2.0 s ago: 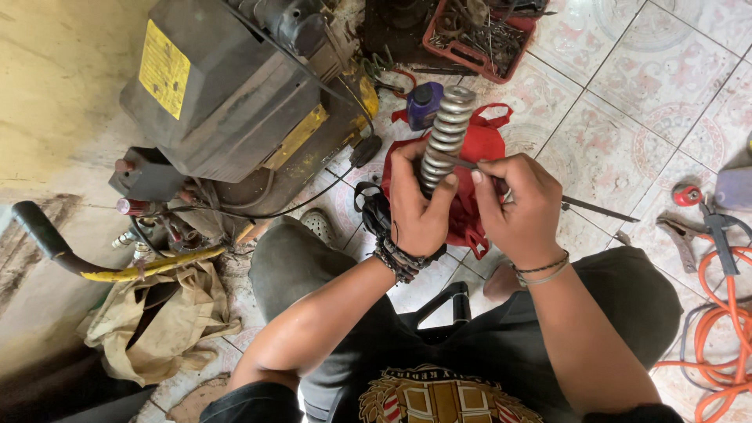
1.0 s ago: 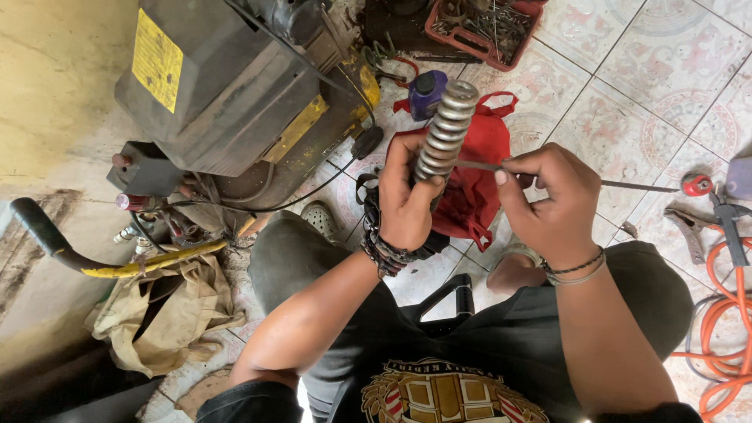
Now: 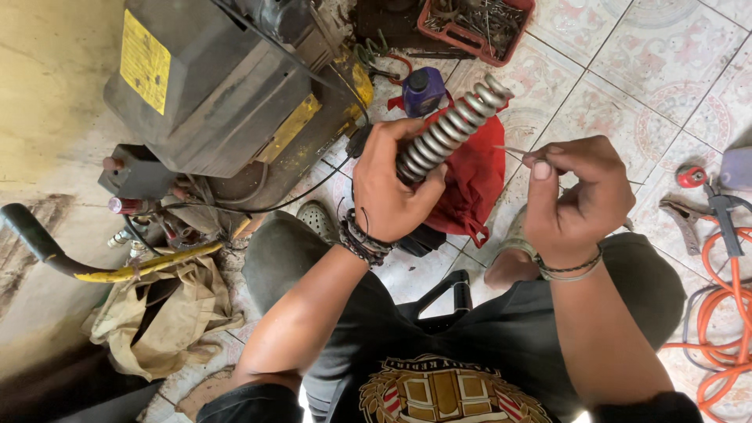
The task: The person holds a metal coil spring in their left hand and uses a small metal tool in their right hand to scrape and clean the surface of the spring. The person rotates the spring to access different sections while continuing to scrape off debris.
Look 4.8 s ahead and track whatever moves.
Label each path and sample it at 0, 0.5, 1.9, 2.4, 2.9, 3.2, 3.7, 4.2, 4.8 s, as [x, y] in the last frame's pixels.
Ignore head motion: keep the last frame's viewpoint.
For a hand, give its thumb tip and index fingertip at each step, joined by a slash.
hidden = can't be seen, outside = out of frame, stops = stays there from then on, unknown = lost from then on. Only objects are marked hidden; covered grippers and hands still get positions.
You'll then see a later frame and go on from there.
silver metal coil spring: [449, 133] [449, 138] [447, 144] [453, 143] [445, 140] [444, 137] [433, 131] stops
thin dark hacksaw blade: [559, 166] [522, 170] [523, 185] [535, 188] [512, 191] [495, 186] stops
left hand: [437, 169]/[421, 127] [429, 167]/[410, 134] [433, 168]/[430, 150] [438, 170]/[435, 153] [437, 169]/[427, 154] [444, 170]/[425, 154] [435, 166]/[416, 153] stops
right hand: [547, 158]/[554, 159] [496, 158]/[487, 161] [490, 175]/[483, 170] [488, 165]/[482, 161] [477, 162]/[472, 159] [467, 160]/[465, 154] [464, 157]/[461, 151] [455, 162]/[454, 155] [458, 163]/[457, 157]

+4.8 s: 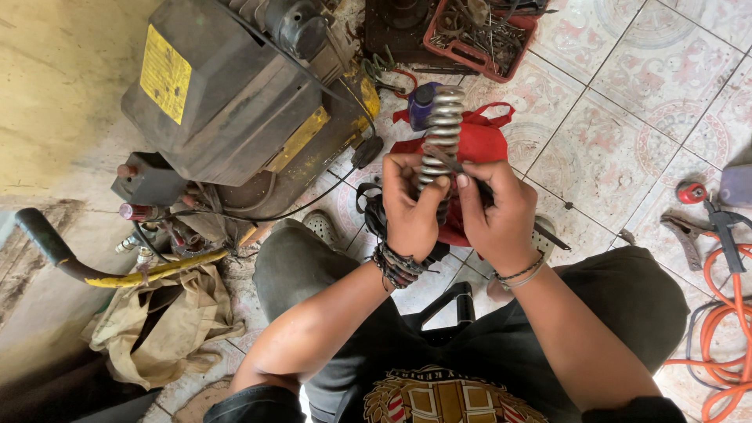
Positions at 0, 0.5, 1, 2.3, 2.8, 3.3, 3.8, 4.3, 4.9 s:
silver metal coil spring: [439, 145] [441, 145] [450, 149] [443, 142] [442, 140] [440, 143] [451, 142] [460, 151] [495, 170]
thin dark hacksaw blade: [497, 197] [505, 193] [510, 191] [498, 191] [493, 188] [510, 170] [565, 192] [554, 192] [543, 175]
left hand: [439, 177]/[422, 165] [439, 175]/[424, 168] [449, 184]/[429, 166] [445, 178]/[424, 163] [442, 175]/[423, 161] [435, 175]/[420, 160] [435, 167]/[412, 144] [432, 166]/[429, 149] [465, 182]/[460, 162]
right hand: [467, 176]/[466, 171] [472, 167]/[471, 164] [470, 170]/[467, 164] [468, 168]/[466, 163] [463, 163]/[462, 158] [476, 159]/[472, 155] [543, 176]/[541, 172] [511, 174]/[505, 166] [515, 159]/[513, 149]

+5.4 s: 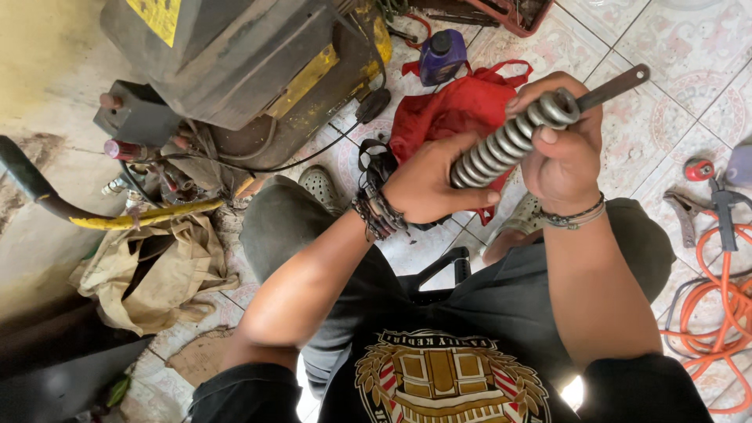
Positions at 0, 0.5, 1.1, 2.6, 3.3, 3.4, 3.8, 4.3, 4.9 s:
silver metal coil spring: [512, 140] [436, 104] [438, 98] [477, 100] [473, 95] [469, 91] [447, 97] [471, 95] [474, 93]
thin dark hacksaw blade: [562, 109] [524, 90] [561, 109] [584, 137] [571, 151] [564, 150] [578, 157] [615, 152] [611, 151]
left hand: [497, 199]/[483, 169] [447, 145]/[427, 133] [459, 137]/[443, 115] [466, 129]/[454, 109] [468, 141]/[463, 118] [470, 143]/[469, 119] [457, 150]/[467, 126] [469, 150]/[476, 124] [467, 145]/[467, 116]
right hand: [536, 133]/[522, 108] [528, 95]/[498, 86] [486, 122]/[473, 119] [564, 136]/[546, 110] [532, 123]/[516, 112] [530, 128]/[510, 116] [528, 139]/[507, 128] [534, 138]/[508, 125] [534, 140]/[518, 130]

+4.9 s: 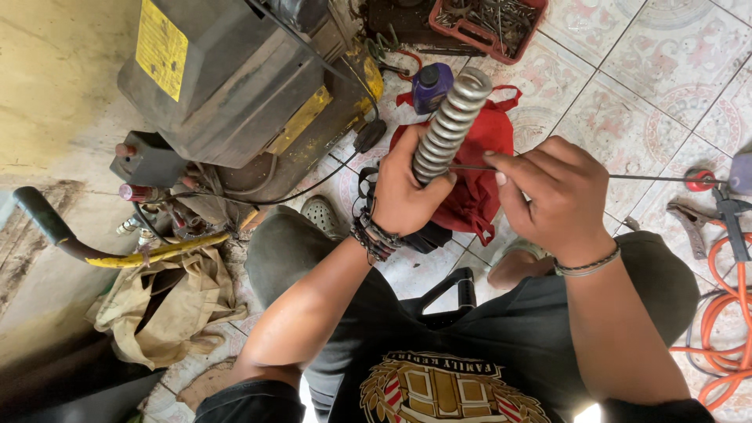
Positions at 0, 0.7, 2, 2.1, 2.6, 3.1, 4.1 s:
silver metal coil spring: [449, 128] [451, 133] [432, 128] [434, 130] [449, 132] stops
thin dark hacksaw blade: [579, 175] [576, 182] [571, 177] [569, 174] [561, 161] stops
right hand: [508, 168]/[493, 160] [501, 174]/[485, 166] [497, 170]/[476, 160] [498, 168]/[477, 161] [480, 165]/[469, 161] [472, 172]/[466, 168] [478, 167]/[472, 163]

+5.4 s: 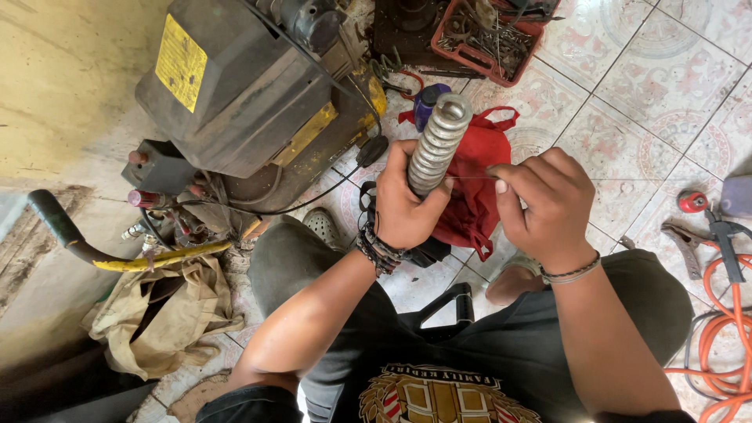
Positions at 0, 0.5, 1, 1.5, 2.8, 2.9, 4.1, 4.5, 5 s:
silver metal coil spring: [438, 147] [450, 150] [458, 151] [452, 149] [447, 142] [447, 141] [448, 136] [452, 128] [448, 126]
thin dark hacksaw blade: [565, 179] [563, 175] [560, 173] [564, 177] [549, 177] [560, 179] [534, 179] [543, 181] [526, 178]
left hand: [442, 179]/[429, 153] [448, 194]/[448, 171] [459, 201]/[465, 175] [454, 201]/[461, 176] [455, 175]/[433, 149] [453, 172]/[430, 145] [458, 169]/[427, 140] stops
right hand: [504, 176]/[492, 174] [490, 181]/[479, 179] [482, 182]/[479, 185] [493, 181]/[491, 182] [474, 176]/[472, 175] [489, 173]/[484, 174] [472, 172]/[462, 162] [481, 170]/[471, 153] [466, 169]/[461, 153]

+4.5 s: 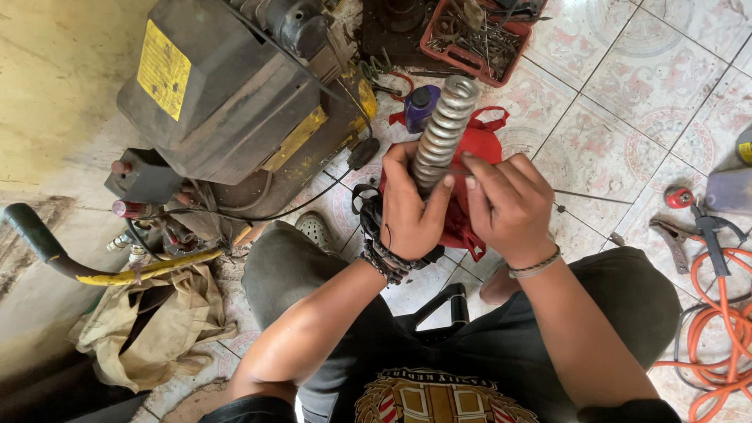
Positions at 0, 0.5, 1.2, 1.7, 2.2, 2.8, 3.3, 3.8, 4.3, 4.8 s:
silver metal coil spring: [443, 133] [439, 131] [431, 126] [441, 147] [452, 150] [430, 135] [436, 135] [436, 140] [436, 140] [433, 135]
thin dark hacksaw blade: [535, 186] [518, 183] [530, 179] [559, 207] [543, 195] [523, 184] [520, 186] [516, 186] [529, 188] [539, 184]
left hand: [444, 173]/[419, 145] [445, 173]/[415, 144] [438, 171]/[412, 142] [419, 169]/[405, 146] [421, 162]/[415, 145] [438, 174]/[422, 152] [443, 177]/[423, 151] stops
right hand: [473, 175]/[463, 158] [458, 174]/[453, 158] [489, 168]/[478, 152] [538, 195]/[520, 169] [493, 179]/[481, 169] [480, 172]/[469, 171] [463, 174]/[456, 172] [458, 176]/[452, 173] [462, 176]/[455, 172] [472, 173]/[463, 167]

